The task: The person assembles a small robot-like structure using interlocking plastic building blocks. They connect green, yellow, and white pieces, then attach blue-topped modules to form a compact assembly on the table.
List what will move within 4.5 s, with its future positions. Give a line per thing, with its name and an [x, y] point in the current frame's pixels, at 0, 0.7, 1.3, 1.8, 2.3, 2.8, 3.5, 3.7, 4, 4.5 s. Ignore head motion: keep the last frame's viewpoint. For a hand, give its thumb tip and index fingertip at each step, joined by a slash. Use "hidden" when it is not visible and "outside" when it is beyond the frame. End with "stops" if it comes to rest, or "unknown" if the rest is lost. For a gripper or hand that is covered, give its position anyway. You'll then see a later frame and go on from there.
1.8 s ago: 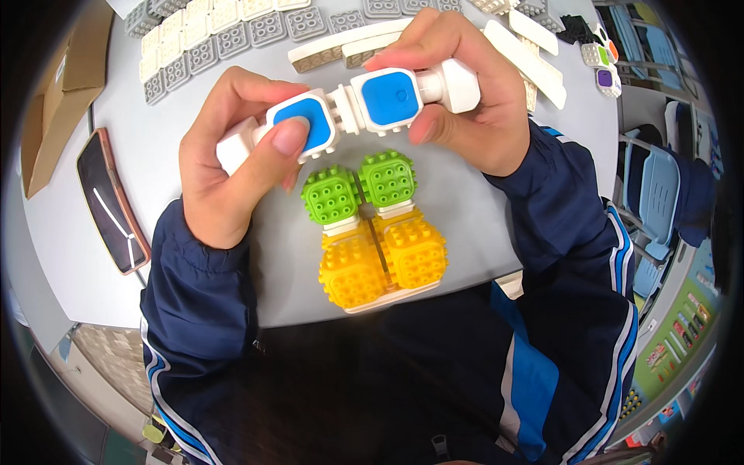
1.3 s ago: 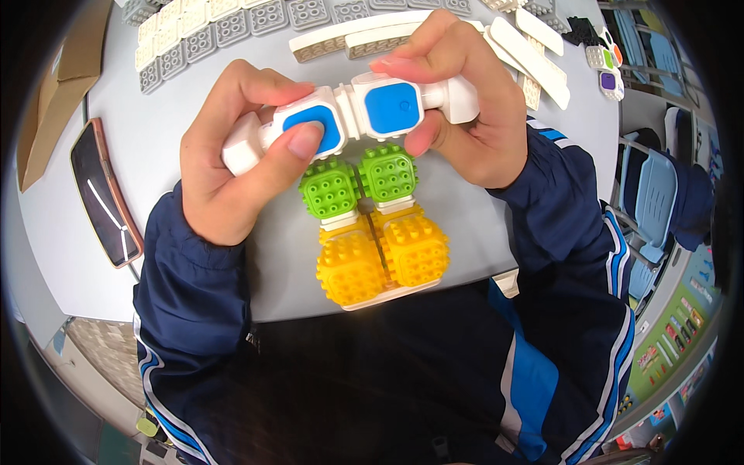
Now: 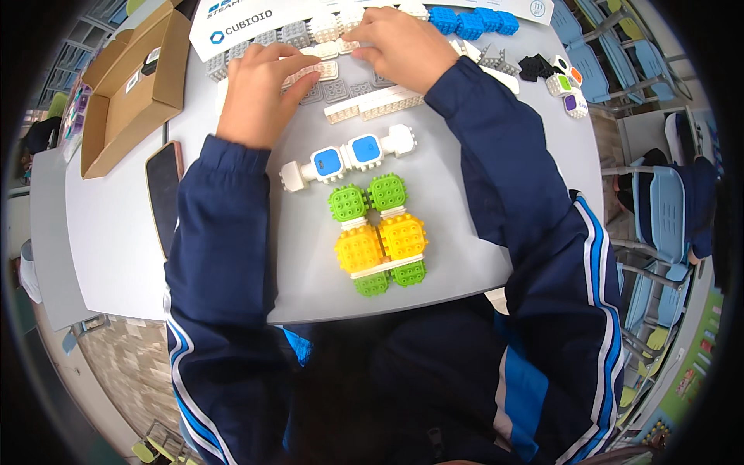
green and yellow block assembly: [377, 235] [377, 235] [377, 235] [377, 235] [377, 235] [377, 235] [378, 235] [378, 236] [386, 256] [391, 269]
white square connector: [322, 71] [350, 149] [361, 256] [348, 253] [343, 255] [354, 255] [358, 253] [362, 280] [374, 321] [381, 329]
white square connector: [348, 45] [399, 96] [410, 245] [398, 243] [390, 241] [406, 249] [408, 242] [416, 264] [422, 305] [428, 315]
left hand: [309, 77]/[310, 62] [326, 170]/[328, 133] [346, 276]/[337, 253] [333, 274]/[329, 256] [330, 273]/[328, 253] [338, 274]/[339, 254] [373, 265]/[345, 219] [379, 289]/[331, 216] [384, 330]/[310, 219] [395, 337]/[369, 246]
right hand: [356, 52]/[355, 43] [420, 111]/[409, 86] [424, 254]/[414, 247] [412, 249]/[416, 245] [405, 251]/[410, 243] [423, 250]/[406, 232] [412, 259]/[407, 172] [407, 290]/[405, 177] [406, 328]/[418, 158] [413, 323]/[396, 235]

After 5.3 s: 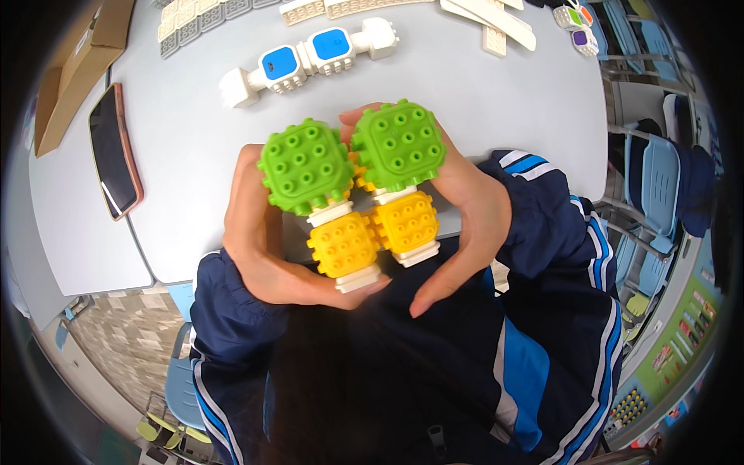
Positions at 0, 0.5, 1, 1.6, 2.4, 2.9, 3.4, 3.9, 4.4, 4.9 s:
green and yellow block assembly: [363, 198] [375, 198] [368, 197] [360, 164] [356, 192] [363, 191] [369, 183] [360, 187] [351, 188] [356, 170]
white square connector: [359, 278] [379, 275] [368, 289] [309, 210] [320, 207] [318, 221] [348, 212] [344, 233] [330, 236] [327, 193]
white square connector: [418, 253] [430, 253] [428, 253] [430, 196] [414, 195] [430, 202] [422, 208] [417, 214] [404, 220] [394, 173]
left hand: [380, 280]/[325, 158] [392, 284]/[328, 155] [394, 287]/[321, 144] [325, 218]/[299, 124] [306, 181]/[280, 138] [305, 206]/[284, 150] [341, 323]/[335, 167] [385, 246]/[337, 177] [358, 233]/[321, 181] [364, 221]/[318, 155]
right hand: [413, 305]/[356, 153] [410, 304]/[358, 121] [416, 315]/[358, 111] [482, 245]/[379, 61] [413, 273]/[365, 124] [400, 239]/[386, 177] [390, 234]/[376, 176] [380, 254]/[373, 171] [364, 254]/[361, 167] [372, 218]/[359, 142]

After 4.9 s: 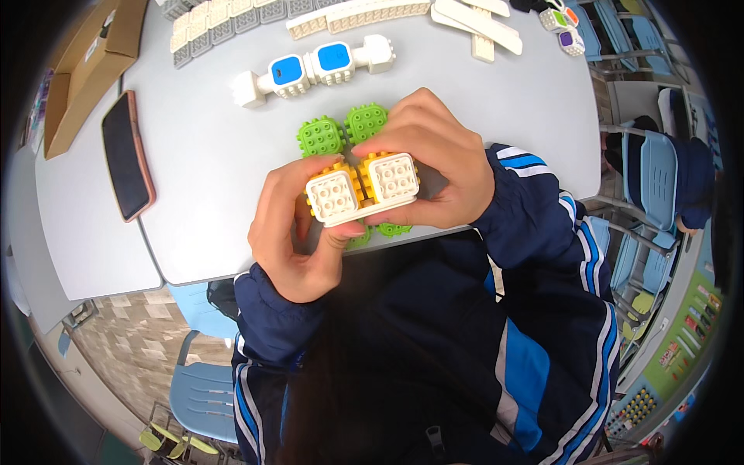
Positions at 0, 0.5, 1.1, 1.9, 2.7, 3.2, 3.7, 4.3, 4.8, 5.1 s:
white module bar with blue panels: [312, 67] [309, 69] [355, 167] [359, 188] [355, 188] [356, 206] [353, 214] [332, 139] [330, 138] [344, 149]
green and yellow block assembly: [358, 174] [364, 196] stops
left hand: [366, 220]/[323, 161] [274, 121]/[263, 64] [307, 196]/[291, 145] [312, 226]/[293, 172] [298, 225]/[285, 172] [303, 248]/[278, 193] [309, 245]/[279, 209] [305, 196]/[275, 113] [295, 192]/[271, 131] [303, 202]/[283, 140]
right hand: [374, 218]/[361, 148] [350, 86]/[327, 42] [421, 191]/[392, 142] [416, 201]/[395, 181] [411, 198]/[399, 175] [421, 209]/[401, 185] [418, 212]/[391, 201] [400, 144]/[368, 96] [400, 140]/[370, 78] [418, 154]/[392, 103]

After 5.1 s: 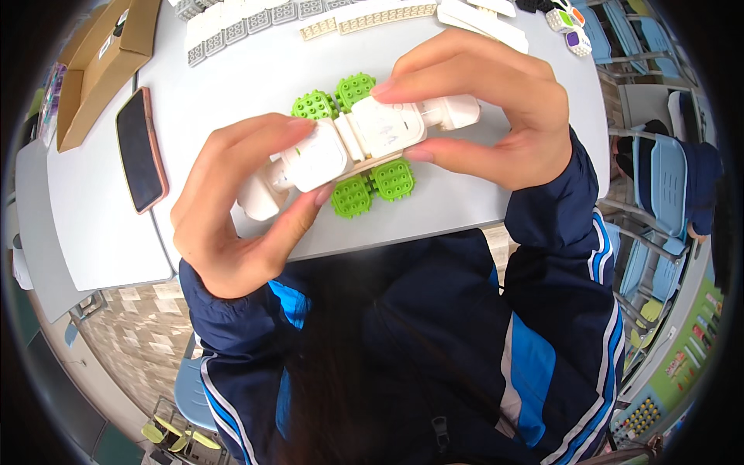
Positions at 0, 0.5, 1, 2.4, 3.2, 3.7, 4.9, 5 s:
white module bar with blue panels: [350, 138] [355, 135] [347, 141] [321, 86] [327, 95] [319, 55] [268, 123] [288, 142]
green and yellow block assembly: [364, 169] [364, 169] [364, 169] [364, 169] [348, 137] [342, 149] [356, 167] [361, 159]
left hand: [310, 192]/[291, 129] [309, 188]/[295, 124] [305, 190]/[291, 127] [304, 167]/[175, 80] [334, 143]/[302, 94] [327, 138]/[312, 81] [349, 163]/[337, 91] [358, 160]/[338, 92]
right hand: [423, 146]/[395, 94] [426, 145]/[390, 96] [418, 151]/[391, 100] [396, 126]/outside [358, 136]/[346, 68] [366, 136]/[336, 27] [449, 220]/outside [536, 219]/outside

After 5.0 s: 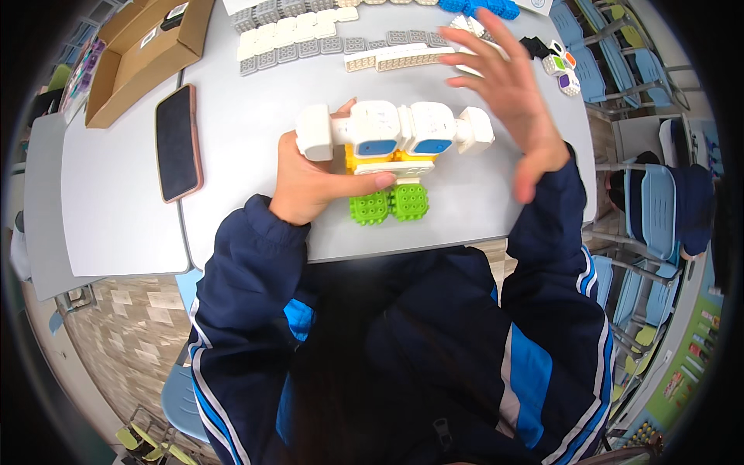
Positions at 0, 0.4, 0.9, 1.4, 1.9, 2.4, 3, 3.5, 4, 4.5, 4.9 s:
white module bar with blue panels: [403, 127] [396, 178] [396, 178] [396, 178] [444, 138] [426, 149] [414, 148] [392, 148] [311, 65] [329, 51] [322, 54]
green and yellow block assembly: [389, 176] [381, 186] [381, 186] [381, 186] [397, 178] [388, 178] [388, 176] [379, 173] [321, 107] [334, 107] [332, 115]
left hand: [387, 175]/[374, 119] [390, 182]/[382, 132] [383, 148]/[369, 120] [394, 192]/[380, 123] [380, 150]/[354, 89] [367, 137]/[360, 93] [339, 196]/[320, 142] [358, 234]/[333, 148] [321, 159]/[274, 88] [325, 147]/[294, 73] [323, 152]/[300, 71]
right hand: [528, 217]/[477, 19] outside/[408, 144] [268, 79]/[329, 139] [503, 73]/[496, 149] [431, 139]/[436, 91] [416, 134]/[422, 126] [458, 166]/[453, 111] [422, 210]/[426, 144] [370, 135]/[362, 83] [385, 122]/[377, 72] [387, 129]/[376, 79]

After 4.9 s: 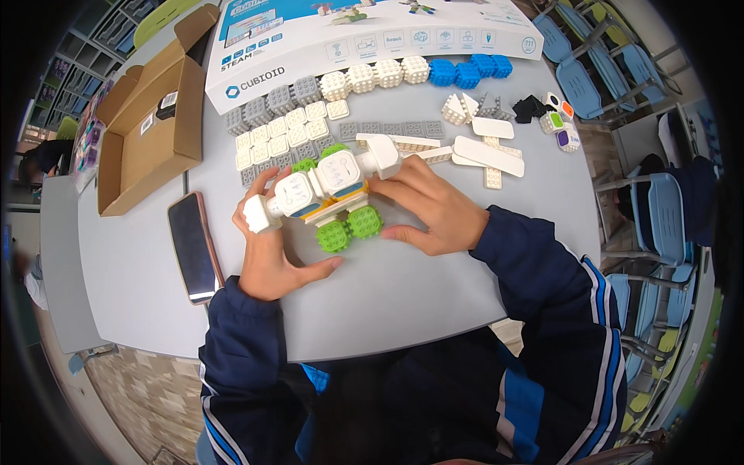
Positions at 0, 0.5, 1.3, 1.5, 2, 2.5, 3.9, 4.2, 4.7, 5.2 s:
white module bar with blue panels: [317, 185] [316, 180] [317, 178] [316, 178] [316, 177] [316, 176] [298, 210] [292, 209] [252, 211] [251, 234]
green and yellow block assembly: [337, 209] [336, 210] [336, 208] [335, 208] [336, 207] [336, 206] [325, 227] [323, 228] [311, 232] [310, 247]
long white studded plate: [428, 157] [428, 157] [428, 157] [428, 157] [428, 157] [428, 157] [428, 157] [407, 167] [398, 205] [392, 236]
left hand: [332, 259]/[300, 183] [327, 259]/[298, 189] [330, 256]/[299, 192] [330, 257]/[301, 194] [329, 256]/[301, 198] [330, 255]/[290, 185] [334, 278]/[296, 177] [337, 259]/[299, 175] [308, 254]/[283, 197] [312, 267]/[280, 209]
right hand: [390, 234]/[374, 188] [390, 236]/[370, 209] [389, 235]/[360, 216] [390, 235]/[359, 216] [388, 235]/[358, 216] [389, 235]/[357, 215] [420, 178]/[413, 151] [418, 174]/[410, 158] [392, 218]/[396, 199] [386, 243]/[370, 213]

